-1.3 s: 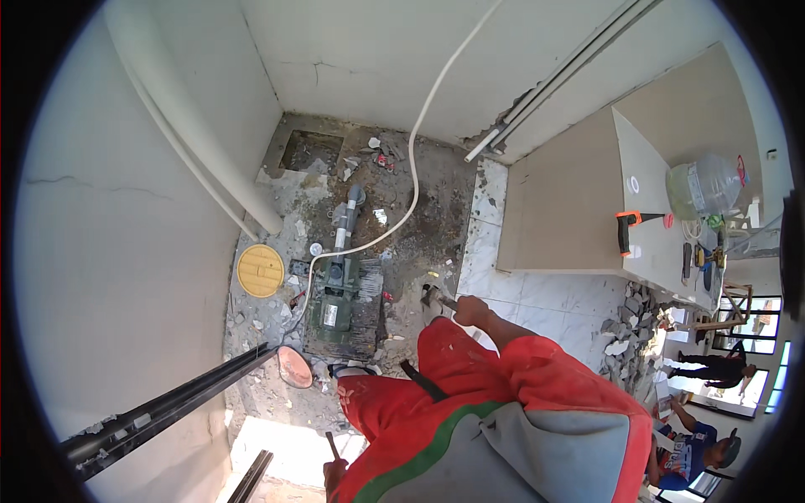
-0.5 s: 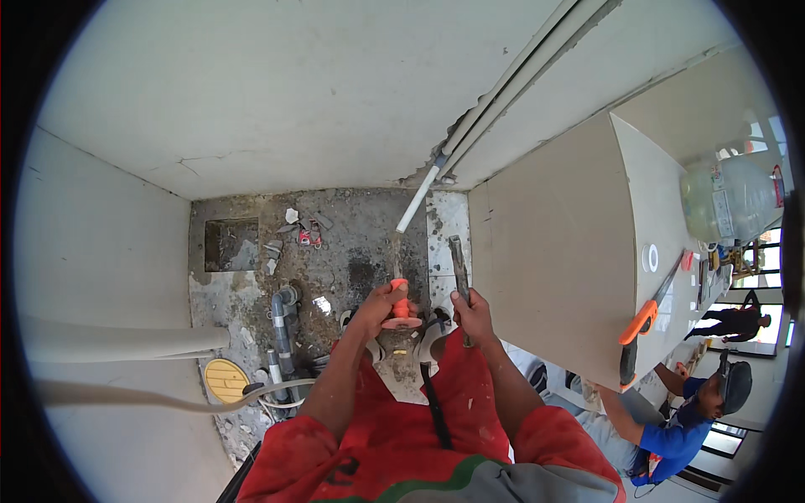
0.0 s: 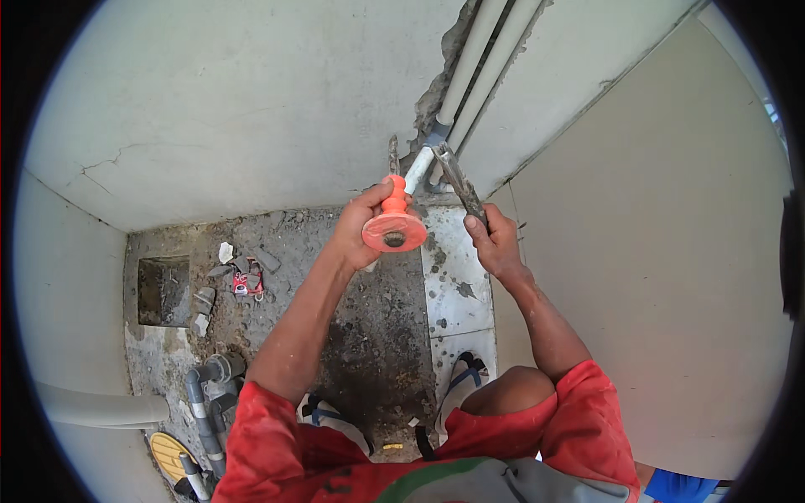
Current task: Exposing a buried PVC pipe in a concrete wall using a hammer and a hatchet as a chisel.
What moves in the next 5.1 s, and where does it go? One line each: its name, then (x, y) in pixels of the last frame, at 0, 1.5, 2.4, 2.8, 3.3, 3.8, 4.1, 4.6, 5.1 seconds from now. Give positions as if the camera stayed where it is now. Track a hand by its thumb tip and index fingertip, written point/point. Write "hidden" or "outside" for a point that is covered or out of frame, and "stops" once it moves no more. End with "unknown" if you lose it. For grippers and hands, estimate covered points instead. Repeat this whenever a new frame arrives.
metal hatchet: (468, 196) (390, 351) (430, 281) (436, 273) (434, 288) (455, 240) (442, 340) (451, 240) (425, 317)
chisel with orange hand guard: (394, 197) (392, 186) (389, 194) (397, 191) (396, 188) (404, 185) (411, 186) (405, 185) (398, 188)
left hand: (389, 175)/(407, 191) (404, 164)/(406, 175) (408, 174)/(406, 183) (413, 175)/(410, 187) (411, 171)/(408, 184) (418, 172)/(415, 187) (422, 176)/(421, 183) (420, 167)/(419, 176) (416, 173)/(412, 185)
right hand: (469, 215)/(473, 220) (408, 348)/(436, 324) (435, 307)/(463, 288) (437, 315)/(467, 295) (441, 308)/(473, 288) (457, 274)/(489, 254) (451, 304)/(476, 277) (453, 279)/(488, 255) (443, 334)/(476, 308)

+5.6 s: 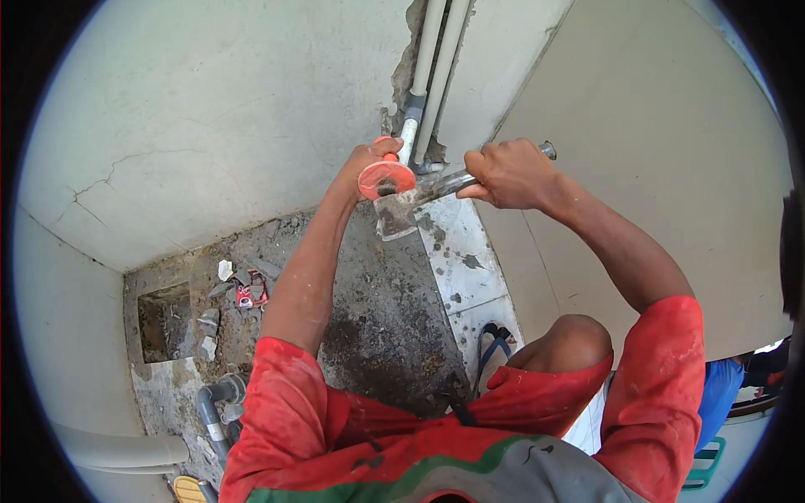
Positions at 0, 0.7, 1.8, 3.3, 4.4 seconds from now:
metal hatchet: (449, 185) (419, 221) (475, 248) (480, 267) (480, 267)
chisel with orange hand guard: (387, 156) (376, 159) (315, 197) (456, 282) (461, 290)
white PVC pipe with gray elbow: (405, 150) (405, 150) (405, 150) (416, 165) (442, 169)
left hand: (397, 137)/(395, 154) (390, 136)/(389, 150) (332, 199)/(327, 205) (413, 182)/(416, 200) (462, 173)/(463, 193)
right hand: (457, 209)/(487, 180) (436, 244)/(466, 207) (480, 268)/(497, 271) (459, 294)/(464, 291) (465, 296)/(467, 296)

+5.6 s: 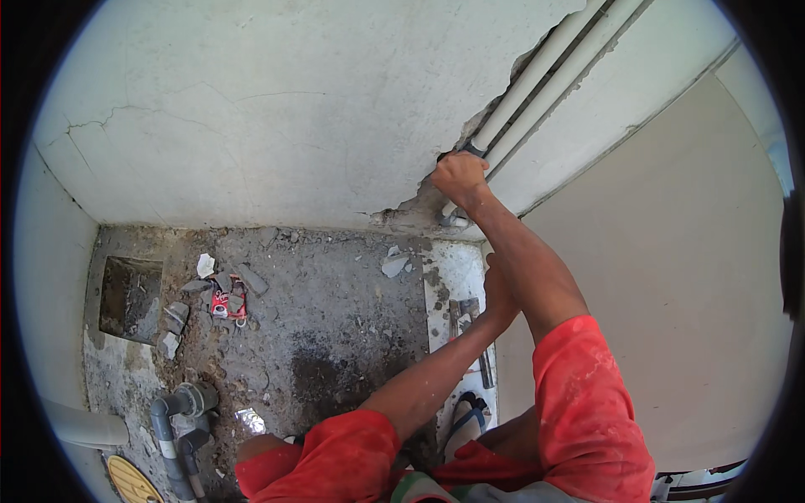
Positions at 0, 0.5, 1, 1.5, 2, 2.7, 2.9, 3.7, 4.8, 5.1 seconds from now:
metal hatchet: (482, 350) (482, 350) (482, 350) (479, 334) (503, 310) (561, 303) (581, 284) (515, 365) (496, 444) (490, 397)
chisel with orange hand guard: (454, 321) (454, 321) (454, 321) (461, 346) (446, 342) (381, 320) (405, 261) (434, 231) (432, 225) (438, 223)
left hand: (535, 273)/(512, 257) (522, 259)/(503, 261) (444, 221)/(459, 245) (470, 359)/(443, 361) (448, 363)/(435, 358) (375, 328)/(375, 325) (383, 272)/(384, 265) (428, 215)/(424, 218) (419, 209)/(417, 217) (424, 209)/(424, 214)
right hand: (452, 175)/(454, 172) (454, 174)/(456, 170) (486, 320)/(493, 314) (471, 352)/(479, 343) (483, 321)/(488, 323) (518, 306)/(521, 317) (528, 280)/(526, 286) (497, 342)/(529, 315) (482, 377)/(508, 333) (472, 367)/(507, 335)

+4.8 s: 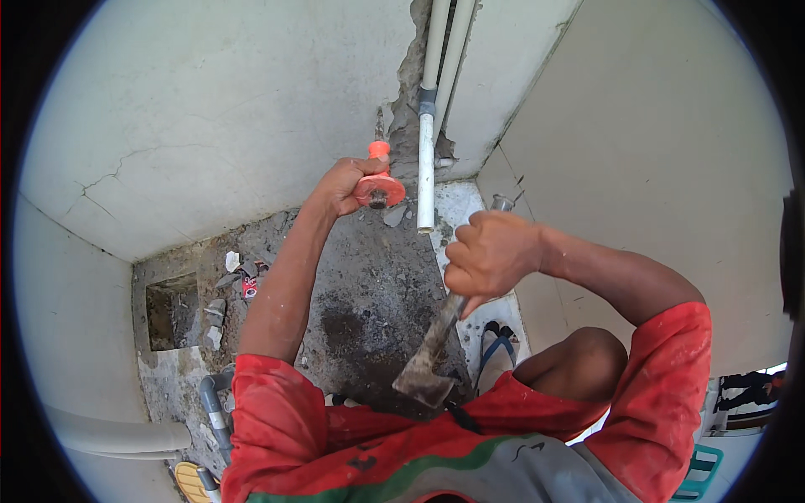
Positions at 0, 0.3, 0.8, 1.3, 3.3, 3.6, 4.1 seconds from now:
metal hatchet: (447, 317) (432, 271) (454, 341) (446, 189) (461, 321) (452, 188) (447, 222)
right hand: (461, 279)/(478, 234) (450, 271)/(480, 237) (476, 313)/(481, 272) (466, 226)/(492, 197) (485, 319)/(493, 284) (484, 250)/(498, 216) (474, 234)/(500, 205)

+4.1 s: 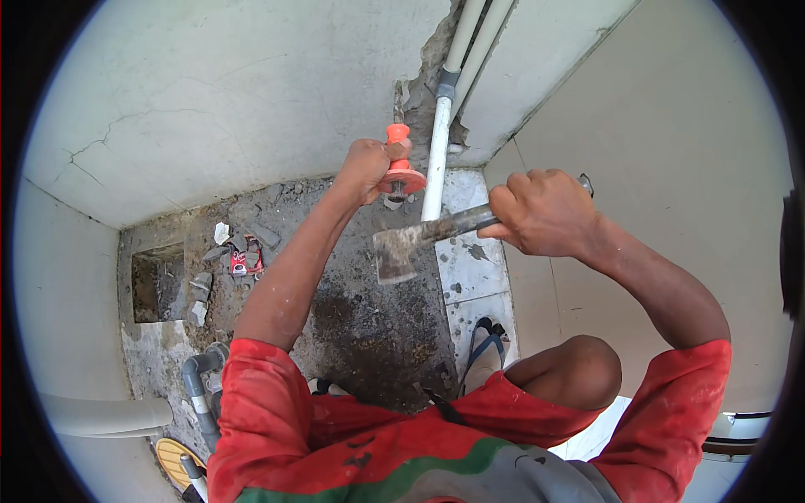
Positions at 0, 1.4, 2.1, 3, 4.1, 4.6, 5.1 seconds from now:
metal hatchet: (463, 223) (464, 177) (456, 176) (435, 316) (448, 249) (440, 270) (450, 253)
chisel with orange hand guard: (398, 140) (392, 125) (392, 122) (391, 129) (383, 138) (381, 132) (380, 130)
left hand: (405, 133)/(403, 148) (399, 123)/(402, 134) (397, 117)/(399, 129) (397, 122)/(396, 134) (390, 130)/(393, 139) (383, 125)/(387, 131) (380, 122)/(385, 131)
right hand: (487, 235)/(518, 208) (491, 228)/(515, 194) (486, 238)/(509, 200) (467, 260)/(504, 218) (480, 256)/(511, 230) (471, 258)/(507, 223) (471, 291)/(490, 240)

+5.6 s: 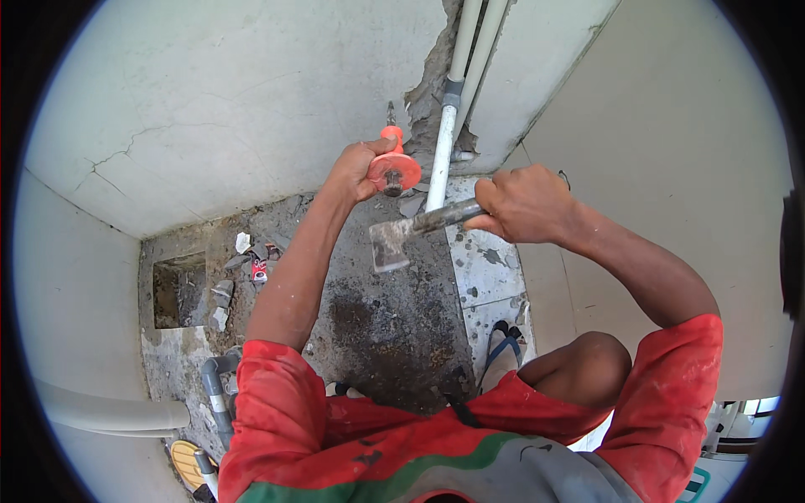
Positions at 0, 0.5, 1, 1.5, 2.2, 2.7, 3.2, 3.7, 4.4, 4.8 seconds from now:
metal hatchet: (453, 214) (461, 310) (444, 189) (431, 299) (427, 286) (448, 178) (428, 248) (447, 260) (447, 277) (456, 243)
right hand: (473, 233)/(502, 202) (467, 252)/(496, 211) (469, 206)/(502, 176) (464, 270)/(495, 229) (464, 268)/(498, 223) (475, 223)/(501, 187) (463, 240)/(497, 205) (471, 260)/(492, 218) (469, 246)/(494, 210) (479, 246)/(505, 210)

